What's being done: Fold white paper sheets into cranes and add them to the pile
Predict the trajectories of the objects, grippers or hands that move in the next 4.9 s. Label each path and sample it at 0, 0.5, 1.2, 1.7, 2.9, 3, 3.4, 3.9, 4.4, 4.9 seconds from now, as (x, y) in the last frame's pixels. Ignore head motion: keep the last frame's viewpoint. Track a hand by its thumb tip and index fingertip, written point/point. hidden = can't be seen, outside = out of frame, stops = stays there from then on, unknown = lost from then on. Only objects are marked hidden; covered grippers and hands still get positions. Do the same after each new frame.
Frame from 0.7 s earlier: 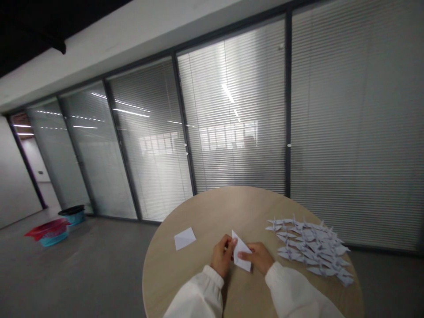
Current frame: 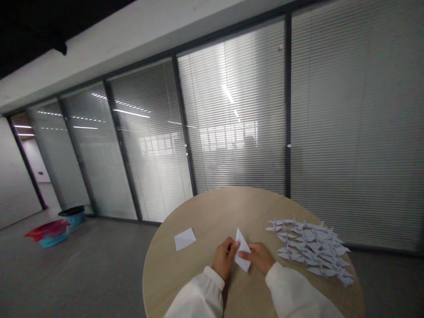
white origami paper with printed text: (242, 251) (242, 252) (242, 250) (243, 245) (239, 247) (238, 247) (240, 253) (236, 247) stops
left hand: (238, 243)/(237, 251) (239, 244)/(237, 254) (237, 244)/(235, 254) (236, 243)/(235, 249) (234, 241)/(237, 240) (233, 239)/(236, 242) (236, 243)/(236, 250) (232, 238)/(233, 242) (229, 236)/(232, 241) (229, 236)/(235, 243)
right hand: (239, 254)/(237, 252) (240, 256)/(236, 253) (240, 253)/(237, 250) (246, 239)/(242, 247) (243, 243)/(243, 252) (243, 244)/(243, 255) (242, 243)/(241, 247) (241, 247)/(240, 245) (242, 248)/(240, 245) (244, 241)/(242, 234)

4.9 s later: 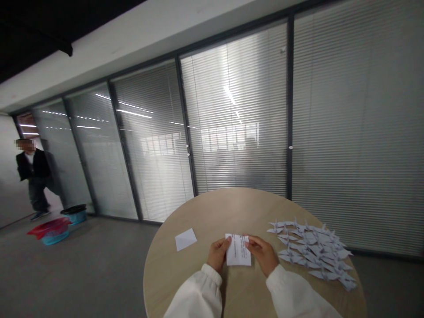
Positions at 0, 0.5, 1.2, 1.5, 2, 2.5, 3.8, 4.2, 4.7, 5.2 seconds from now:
white origami paper with printed text: (238, 250) (235, 252) (233, 254) (233, 254) (233, 256) (233, 254) (237, 262) stops
left hand: (230, 238)/(237, 245) (227, 236)/(232, 249) (227, 235)/(234, 242) (227, 236)/(234, 241) (229, 238)/(234, 242) (233, 240)/(232, 244) (237, 242)/(237, 249) (237, 243)/(237, 248) (236, 240)/(236, 247) (231, 238)/(234, 248)
right hand: (246, 243)/(243, 236) (244, 245)/(239, 241) (244, 253)/(235, 249) (244, 254)/(234, 250) (244, 255)/(234, 250) (244, 250)/(237, 241) (238, 256)/(238, 263) (238, 258)/(239, 263) stops

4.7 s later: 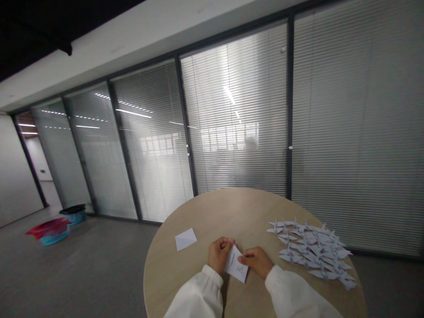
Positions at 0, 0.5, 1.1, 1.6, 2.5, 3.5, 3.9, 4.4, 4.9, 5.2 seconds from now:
white origami paper with printed text: (237, 264) (236, 264) (237, 261) (237, 262) (236, 260) (236, 262) (236, 260) (238, 263) (238, 260) (242, 255)
left hand: (236, 240)/(236, 247) (231, 237)/(234, 248) (240, 250)/(235, 252) (241, 249)/(236, 252) (240, 248)/(237, 252) (239, 248)/(236, 251) (235, 242)/(234, 252) (241, 249)/(241, 252) (236, 242)/(235, 249) (235, 242)/(234, 245)
right hand: (238, 258)/(238, 264) (238, 259)/(238, 265) (239, 256)/(239, 262) (239, 255)/(240, 263) (240, 253)/(242, 257) (240, 254)/(241, 258) (241, 253)/(243, 257) (241, 251)/(242, 255) (241, 251)/(242, 255) (247, 242)/(247, 247)

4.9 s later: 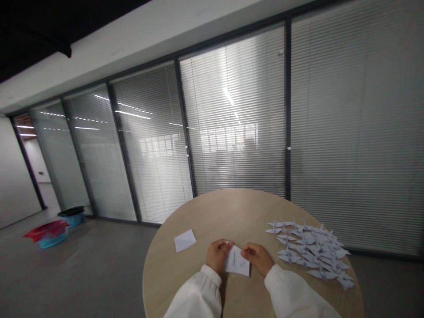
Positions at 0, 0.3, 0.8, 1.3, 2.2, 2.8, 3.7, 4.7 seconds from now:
white origami paper with printed text: (237, 261) (241, 256) (241, 266) (232, 249) (237, 251) (237, 252) (240, 255) (242, 255)
left hand: (234, 243)/(234, 250) (234, 243)/(233, 246) (243, 260)/(241, 265) (231, 243)/(234, 247) (238, 250)/(243, 256) (242, 257)/(244, 258) (245, 263)/(246, 264) (238, 249)/(229, 251)
right hand: (240, 252)/(241, 256) (246, 243)/(246, 248) (243, 247)/(239, 245) (241, 261)/(235, 255) (242, 249)/(244, 251) (242, 250)/(245, 251) (241, 253)/(243, 237) (238, 254)/(242, 254)

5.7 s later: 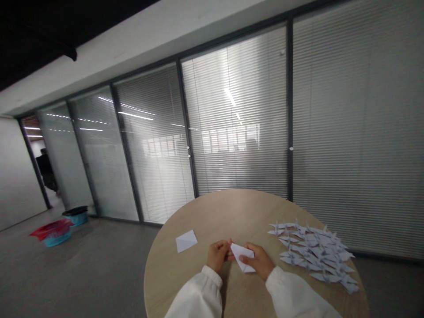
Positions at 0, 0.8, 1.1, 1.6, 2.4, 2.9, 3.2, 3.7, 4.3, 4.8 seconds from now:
white origami paper with printed text: (243, 257) (244, 258) (243, 258) (244, 256) (239, 250) (238, 249) (238, 249) (240, 253) (240, 253) (241, 250)
left hand: (233, 240)/(231, 250) (236, 245)/(233, 253) (235, 244)/(234, 253) (240, 248)/(239, 256) (236, 243)/(234, 251) (236, 244)/(233, 250) (237, 245)/(233, 251) (239, 247)/(236, 252) (240, 248)/(235, 257) (240, 249)/(237, 259)

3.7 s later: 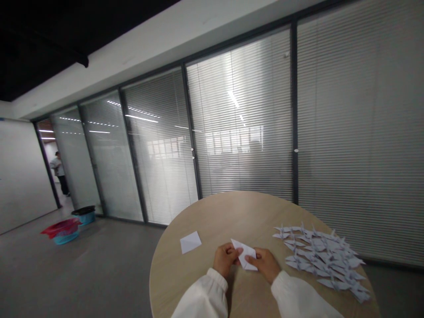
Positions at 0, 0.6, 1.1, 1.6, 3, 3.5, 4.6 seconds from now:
white origami paper with printed text: (245, 255) (245, 255) (246, 252) (246, 251) (248, 247) (245, 247) (243, 248)
right hand: (245, 257)/(244, 257) (245, 257)/(244, 259) (246, 254)/(243, 255) (246, 254)/(243, 255) (247, 251)/(245, 250) (248, 251)/(244, 250) (249, 248)/(247, 256)

